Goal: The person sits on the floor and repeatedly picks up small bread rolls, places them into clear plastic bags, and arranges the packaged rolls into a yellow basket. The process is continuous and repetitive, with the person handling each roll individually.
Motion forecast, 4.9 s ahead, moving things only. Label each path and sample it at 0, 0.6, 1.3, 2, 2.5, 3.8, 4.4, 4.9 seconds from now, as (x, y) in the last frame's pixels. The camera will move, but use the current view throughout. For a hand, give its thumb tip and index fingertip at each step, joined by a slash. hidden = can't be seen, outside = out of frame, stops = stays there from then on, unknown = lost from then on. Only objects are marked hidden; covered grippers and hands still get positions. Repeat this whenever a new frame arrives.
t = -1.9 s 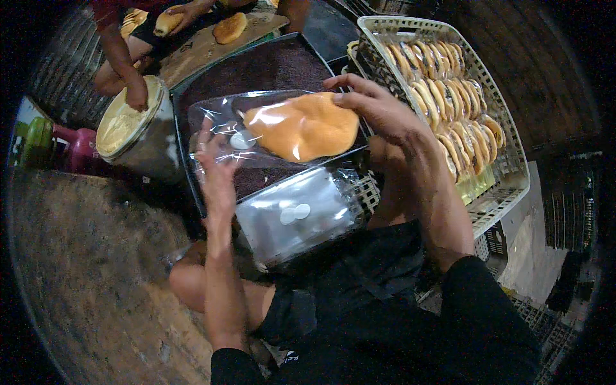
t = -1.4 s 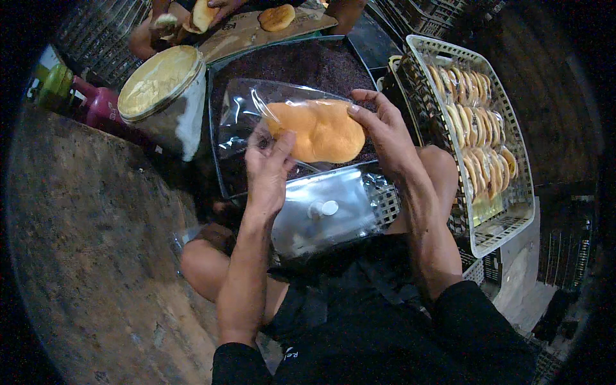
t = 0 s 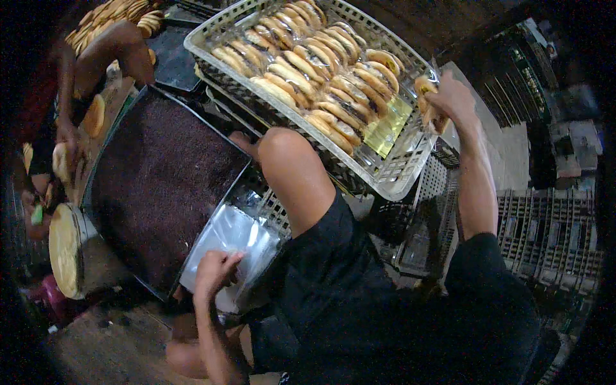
golden folded bread roll: (430, 104) (416, 112) stops
clear plastic bag with sticker: (429, 101) (416, 112) stops
golden folded bread roll: (62, 162) (62, 162) (62, 162) (156, 168) (145, 212) (407, 108) stops
clear plastic bag with sticker: (231, 245) (203, 222) (131, 231) (115, 271) (149, 211) (407, 108) stops
clear plastic bag with sticker: hidden hidden hidden hidden hidden (235, 246) (155, 248) (113, 270)
left hand: (245, 255)/(232, 270) (219, 245)/(219, 260) (100, 274)/(112, 267) (91, 312)/(94, 276) (110, 276)/(114, 239) (228, 244)/(223, 255) (126, 252)/(135, 239) (96, 317)/(93, 280)
right hand: (426, 92)/(441, 78) (333, 74)/(345, 62) (146, 202)/(153, 186) (149, 156)/(149, 139) (158, 182)/(152, 153) (232, 154)/(243, 113) (188, 222)/(185, 209) (145, 200)/(154, 155)

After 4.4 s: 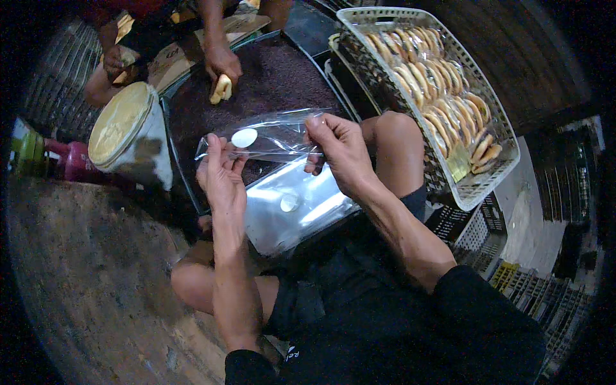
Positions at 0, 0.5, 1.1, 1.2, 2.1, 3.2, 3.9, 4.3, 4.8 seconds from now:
golden folded bread roll: (221, 89) (221, 89) (243, 85) (259, 101) (269, 115) (283, 127) (450, 155) (460, 163) (460, 163)
clear plastic bag with sticker: (262, 137) (184, 149) (188, 145) (190, 148) (242, 119) (286, 130) (450, 155) (460, 163) (460, 163)
clear plastic bag with sticker: hidden hidden hidden hidden hidden hidden (298, 203) (293, 155) (283, 132)
left hand: (207, 139)/(217, 137) (123, 183)/(143, 151) (120, 178)/(143, 158) (123, 176)/(144, 158) (159, 149)/(182, 112) (242, 142)/(258, 136) (307, 193)/(284, 205) (302, 170)/(287, 183) (235, 137)/(249, 140)
right hand: (303, 134)/(302, 125) (243, 113)/(269, 83) (259, 85)/(271, 73) (274, 90)/(284, 80) (300, 90)/(302, 69) (286, 160)/(271, 115) (451, 145)/(471, 140) (331, 117)/(342, 85) (323, 137)/(323, 140)

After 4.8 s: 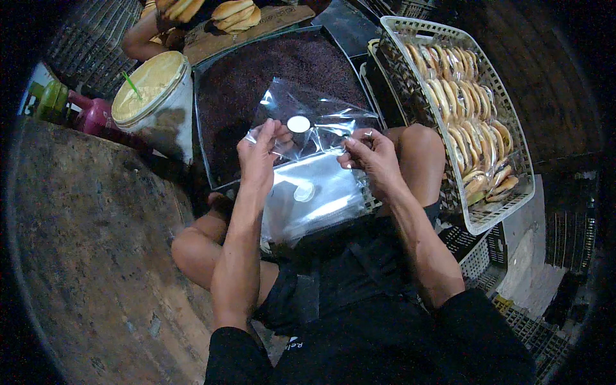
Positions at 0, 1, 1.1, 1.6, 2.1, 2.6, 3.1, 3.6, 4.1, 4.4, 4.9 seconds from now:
clear plastic bag with sticker: (310, 122) (125, 136) (126, 138) (111, 157) (114, 133) (144, 101) (129, 139) (110, 171) (109, 173) (190, 100) (180, 99)
left hand: (263, 118)/(276, 124) (129, 157)/(146, 159) (128, 158)/(145, 161) (125, 172)/(133, 178) (122, 159)/(142, 160) (141, 140)/(161, 144) (143, 151)/(148, 156) (124, 178)/(129, 181) (123, 183)/(129, 180) (138, 150)/(155, 137) (149, 147)/(173, 124)
right hand: (349, 134)/(348, 137) (293, 161)/(271, 161) (292, 159)/(272, 159) (242, 170)/(227, 163) (256, 108)/(248, 86) (309, 70)/(319, 60) (273, 39)/(283, 36) (240, 53)/(249, 45) (252, 64)/(256, 54) (311, 73)/(314, 62) (293, 84)/(314, 64)

